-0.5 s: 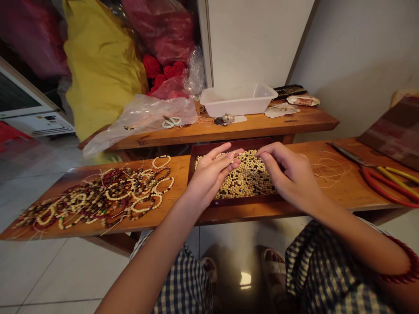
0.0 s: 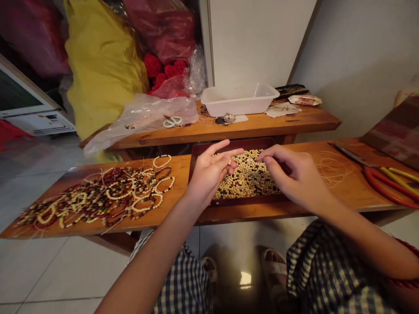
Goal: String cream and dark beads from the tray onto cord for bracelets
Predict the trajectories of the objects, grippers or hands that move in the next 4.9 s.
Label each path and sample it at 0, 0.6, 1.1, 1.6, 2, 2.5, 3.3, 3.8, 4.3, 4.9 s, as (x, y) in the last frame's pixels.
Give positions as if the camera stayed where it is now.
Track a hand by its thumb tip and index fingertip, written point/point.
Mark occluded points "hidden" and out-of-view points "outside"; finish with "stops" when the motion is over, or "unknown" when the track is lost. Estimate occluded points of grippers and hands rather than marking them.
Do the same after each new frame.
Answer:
left hand: (233, 156)/(230, 141) (236, 156)/(236, 145) (235, 159)/(238, 147) (235, 162)/(237, 145) (237, 162)/(241, 147) (236, 161)/(240, 147) (233, 154)/(236, 143) (233, 157)/(234, 141) (236, 156)/(237, 143) (238, 154)/(237, 143)
right hand: (266, 160)/(259, 164) (268, 162)/(260, 164) (267, 162)/(259, 164) (267, 162)/(259, 165) (267, 163)/(259, 166) (269, 163)/(261, 165) (258, 163)/(256, 171) (262, 164)/(259, 170) (265, 164)/(261, 170) (266, 163)/(263, 170)

